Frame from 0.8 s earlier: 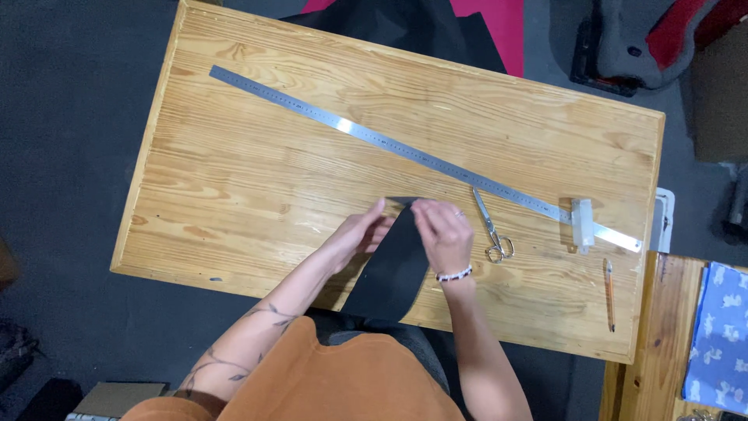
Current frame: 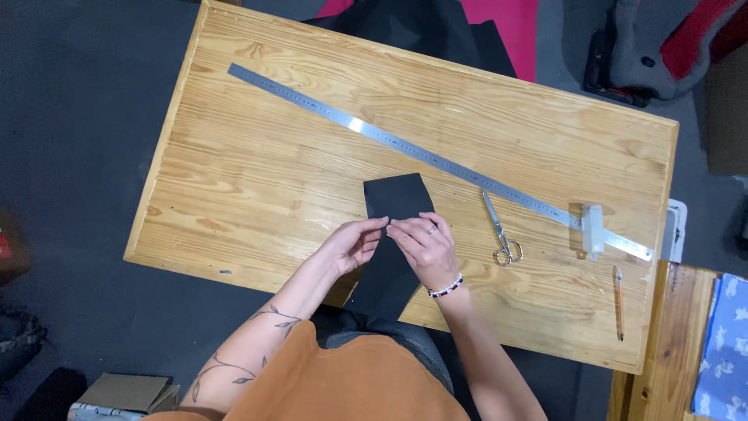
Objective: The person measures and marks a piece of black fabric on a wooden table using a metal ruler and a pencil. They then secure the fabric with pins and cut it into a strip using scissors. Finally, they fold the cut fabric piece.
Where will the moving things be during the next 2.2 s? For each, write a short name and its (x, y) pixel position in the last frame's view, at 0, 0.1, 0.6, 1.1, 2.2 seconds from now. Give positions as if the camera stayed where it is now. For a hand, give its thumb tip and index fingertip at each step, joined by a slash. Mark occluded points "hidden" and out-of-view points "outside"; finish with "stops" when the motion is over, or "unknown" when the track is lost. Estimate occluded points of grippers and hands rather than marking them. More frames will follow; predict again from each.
black fabric strip: (393, 251) (395, 252) (410, 250) (407, 236) (407, 228)
left hand: (392, 221)/(385, 228) (399, 218)/(389, 224) (415, 227)/(411, 237) (383, 241)/(382, 230) (413, 214)/(415, 208)
right hand: (394, 234)/(386, 229) (396, 233)/(388, 228) (446, 186)/(448, 188) (487, 183)/(486, 183) (431, 200)/(429, 203)

